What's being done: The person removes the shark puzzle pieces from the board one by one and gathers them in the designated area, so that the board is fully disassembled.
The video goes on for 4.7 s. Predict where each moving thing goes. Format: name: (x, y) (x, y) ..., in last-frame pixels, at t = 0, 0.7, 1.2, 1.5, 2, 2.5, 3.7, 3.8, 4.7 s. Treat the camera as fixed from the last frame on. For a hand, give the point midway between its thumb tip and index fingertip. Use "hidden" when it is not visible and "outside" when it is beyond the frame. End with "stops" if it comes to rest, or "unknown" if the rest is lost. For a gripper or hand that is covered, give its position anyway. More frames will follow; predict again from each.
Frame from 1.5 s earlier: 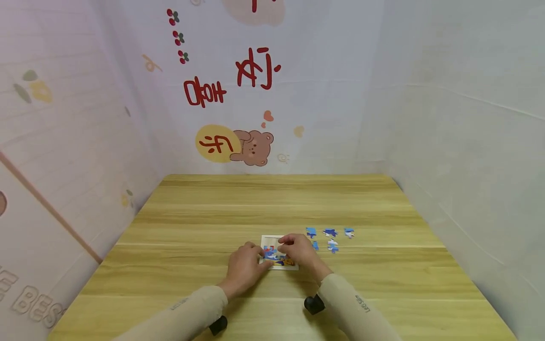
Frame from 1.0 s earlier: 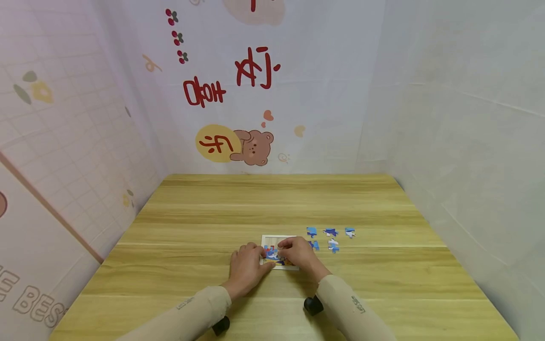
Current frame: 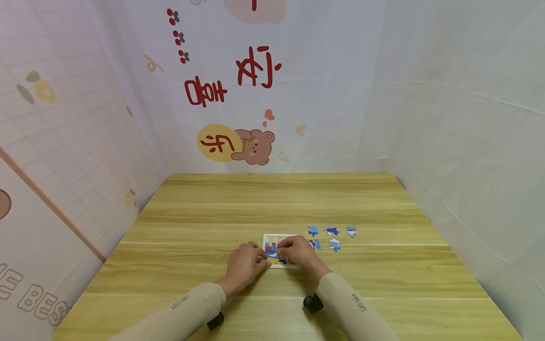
blue and red puzzle piece: (272, 250) (275, 247) (342, 239) (356, 245) stops
yellow shark face puzzle piece: (291, 259) (291, 259) (291, 259) (291, 259) (291, 259) (291, 259) (290, 257) (290, 256) (318, 259)
left hand: (268, 265) (268, 265) (267, 264) (267, 265) (270, 262) (278, 263) stops
right hand: (277, 253) (280, 248) (349, 243) (364, 248) (341, 237) (292, 256) (290, 256) (291, 253) (319, 258)

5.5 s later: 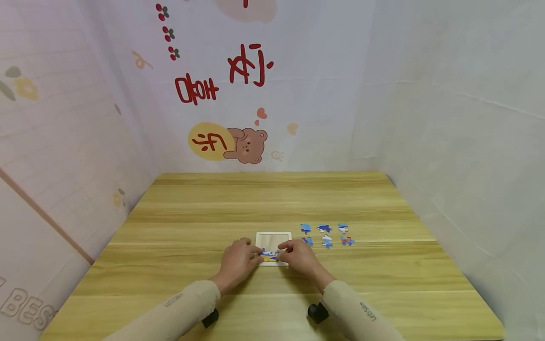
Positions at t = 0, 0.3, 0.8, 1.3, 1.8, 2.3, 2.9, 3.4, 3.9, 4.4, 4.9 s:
blue, white and yellow edge puzzle piece: (274, 256) (274, 256) (273, 256) (273, 256) (272, 254) (301, 243) (330, 257) stops
blue and sandy yellow corner puzzle piece: (265, 257) (265, 257) (265, 257) (265, 257) (265, 257) (265, 257) (265, 257) (265, 257) (262, 256) (268, 253) (339, 248)
right hand: (277, 256) (275, 259) (275, 258) (277, 257) (276, 257) (306, 245) (336, 256) (282, 252) (266, 260) (272, 251) (343, 247)

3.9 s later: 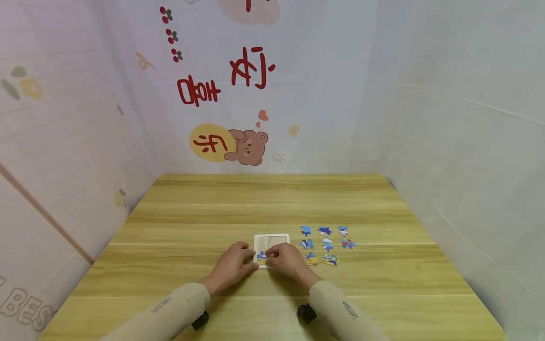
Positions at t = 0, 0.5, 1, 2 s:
blue and sandy yellow corner puzzle piece: (262, 258) (268, 254) (339, 251) (351, 262)
left hand: (255, 263) (255, 264) (255, 264) (219, 223)
right hand: (266, 262) (272, 253) (344, 250) (375, 217)

